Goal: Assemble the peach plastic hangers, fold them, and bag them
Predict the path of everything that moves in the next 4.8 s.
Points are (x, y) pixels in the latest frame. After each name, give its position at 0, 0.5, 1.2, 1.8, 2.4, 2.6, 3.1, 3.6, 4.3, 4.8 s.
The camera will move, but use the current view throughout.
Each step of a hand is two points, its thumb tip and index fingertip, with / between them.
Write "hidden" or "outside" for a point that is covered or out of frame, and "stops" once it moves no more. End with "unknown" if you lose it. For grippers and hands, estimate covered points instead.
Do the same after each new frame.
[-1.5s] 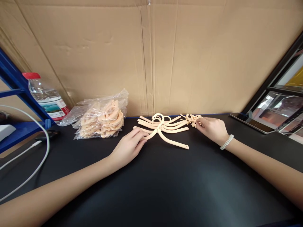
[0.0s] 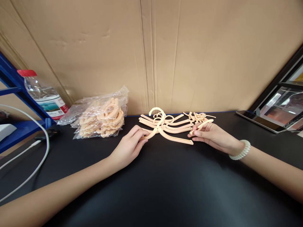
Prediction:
peach plastic hanger body with hook: (159, 128) (159, 130) (158, 131) (159, 130) (157, 127) (157, 127) (154, 124) (150, 121) (158, 133) (163, 147)
peach notched hanger arm piece: (200, 125) (199, 124) (197, 126) (198, 124) (199, 124) (200, 124) (205, 123) (205, 118) (205, 144) (217, 151)
left hand: (146, 138)/(150, 138) (146, 139)/(149, 139) (146, 139)/(149, 139) (146, 139)/(149, 139) (146, 139)/(150, 138) (146, 139)/(149, 138) (146, 137)/(150, 134) (144, 136)/(148, 132) (146, 144)/(147, 144) (150, 152)/(150, 155)
right hand: (194, 132)/(194, 132) (195, 128)/(196, 132) (192, 133)/(196, 136) (191, 133)/(193, 135) (190, 132)/(194, 134) (191, 131)/(194, 134) (191, 134)/(195, 133) (205, 118)/(206, 121) (213, 146)/(219, 146) (225, 152)/(230, 152)

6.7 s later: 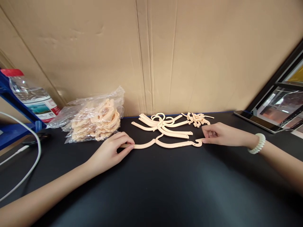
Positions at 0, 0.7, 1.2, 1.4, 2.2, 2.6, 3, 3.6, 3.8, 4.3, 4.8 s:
peach notched hanger arm piece: hidden hidden hidden hidden hidden hidden hidden (203, 117) (201, 118) (205, 111) (193, 114)
left hand: (132, 145)/(133, 147) (132, 149)/(137, 149) (131, 149)/(137, 150) (130, 149)/(136, 149) (130, 147)/(132, 149) (125, 137)/(128, 137) (127, 138)/(131, 135) (135, 137)/(138, 137) (134, 134)/(138, 134) (130, 137)/(139, 134) (133, 141)/(140, 141)
right hand: (200, 142)/(213, 139) (170, 135)/(170, 125) (171, 129)/(168, 124) (175, 128)/(171, 123) (191, 144)/(191, 142) (198, 127)/(197, 129) (210, 114)/(210, 119) (208, 123)/(201, 121) (206, 123)/(200, 123) (214, 108)/(211, 111) (206, 114)/(204, 117)

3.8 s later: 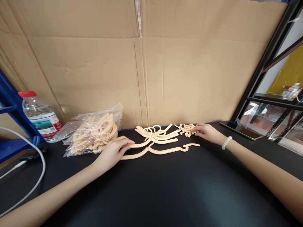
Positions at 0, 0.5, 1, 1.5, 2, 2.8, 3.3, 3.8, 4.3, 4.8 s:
peach plastic hanger body with hook: (151, 139) (152, 136) (151, 138) (149, 142) (149, 142) (150, 142) (151, 140) (144, 132) (149, 148) (150, 149)
peach notched hanger arm piece: (192, 129) (193, 123) (182, 126) (195, 131) (189, 130) (186, 133) (189, 133) (192, 130) (190, 147) (190, 145)
left hand: (131, 145)/(135, 146) (127, 148)/(136, 145) (131, 152)/(137, 151) (131, 153)/(135, 155) (129, 152)/(134, 151) (130, 152)/(135, 153) (131, 153)/(137, 152) (128, 151)/(133, 147) (129, 161)/(128, 166) (129, 161)/(130, 164)
right hand: (195, 133)/(191, 134) (200, 120)/(199, 123) (191, 126)/(191, 128) (184, 138)/(186, 139) (185, 136)/(186, 140) (181, 141)/(187, 145) (181, 141)/(187, 144) (188, 131)/(188, 134) (193, 146)/(196, 149) (191, 147)/(194, 149)

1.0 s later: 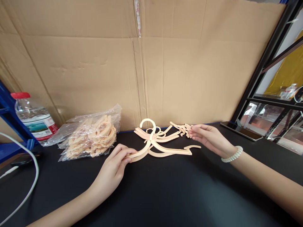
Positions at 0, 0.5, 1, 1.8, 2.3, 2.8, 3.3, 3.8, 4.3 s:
peach plastic hanger body with hook: (151, 141) (149, 145) (149, 145) (149, 145) (150, 143) (143, 134) (149, 151) stops
peach notched hanger arm piece: (182, 127) (196, 133) (190, 132) (187, 135) (190, 135) (193, 132) (191, 149) (191, 147) (189, 147)
left hand: (129, 155)/(136, 155) (129, 157)/(134, 158) (128, 156)/(133, 155) (129, 156)/(134, 156) (130, 157)/(136, 156) (126, 155)/(132, 150) (128, 165)/(127, 171) (128, 165)/(129, 168) (131, 166)/(135, 162)
right hand: (192, 127)/(192, 129) (185, 141)/(187, 141) (187, 139)/(188, 142) (182, 143)/(188, 148) (182, 144)/(189, 147) (190, 133)/(189, 136) (195, 148)/(197, 151) (192, 150)/(195, 151) (187, 154)/(184, 152)

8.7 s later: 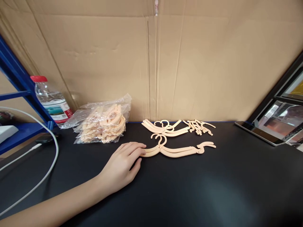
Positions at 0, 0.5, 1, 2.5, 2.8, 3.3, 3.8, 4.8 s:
peach plastic hanger body with hook: (163, 131) (163, 131) (163, 131) (163, 131) (163, 131) (164, 131) (167, 129) (156, 137)
peach notched hanger arm piece: hidden hidden hidden (206, 124) (206, 124) (206, 123) (212, 117) (194, 131)
left hand: (140, 157)/(147, 155) (137, 159)/(147, 151) (137, 159)/(146, 148) (140, 159)/(146, 157) (142, 148)/(147, 148) (151, 130)/(154, 130) (153, 127)/(155, 129) (144, 151)/(149, 146)

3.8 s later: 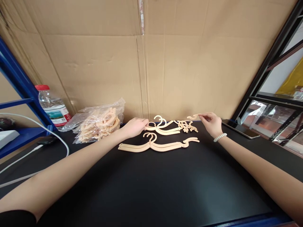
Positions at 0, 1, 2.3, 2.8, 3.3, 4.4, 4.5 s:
peach plastic hanger body with hook: (156, 128) (144, 134) (143, 133) (141, 133) (142, 134) (141, 132) (140, 130)
peach notched hanger arm piece: (195, 117) (174, 127) (184, 126) (181, 127) (179, 131) (181, 129) (181, 128)
left hand: (144, 127)/(146, 129) (134, 147)/(138, 142) (134, 145)/(137, 142) (133, 145)/(135, 141) stops
right hand: (200, 115)/(199, 116) (183, 123)/(183, 123) (177, 130)/(178, 133) (176, 132)/(177, 135) (175, 136)/(178, 139) (171, 135)/(174, 138) (171, 136)/(174, 138)

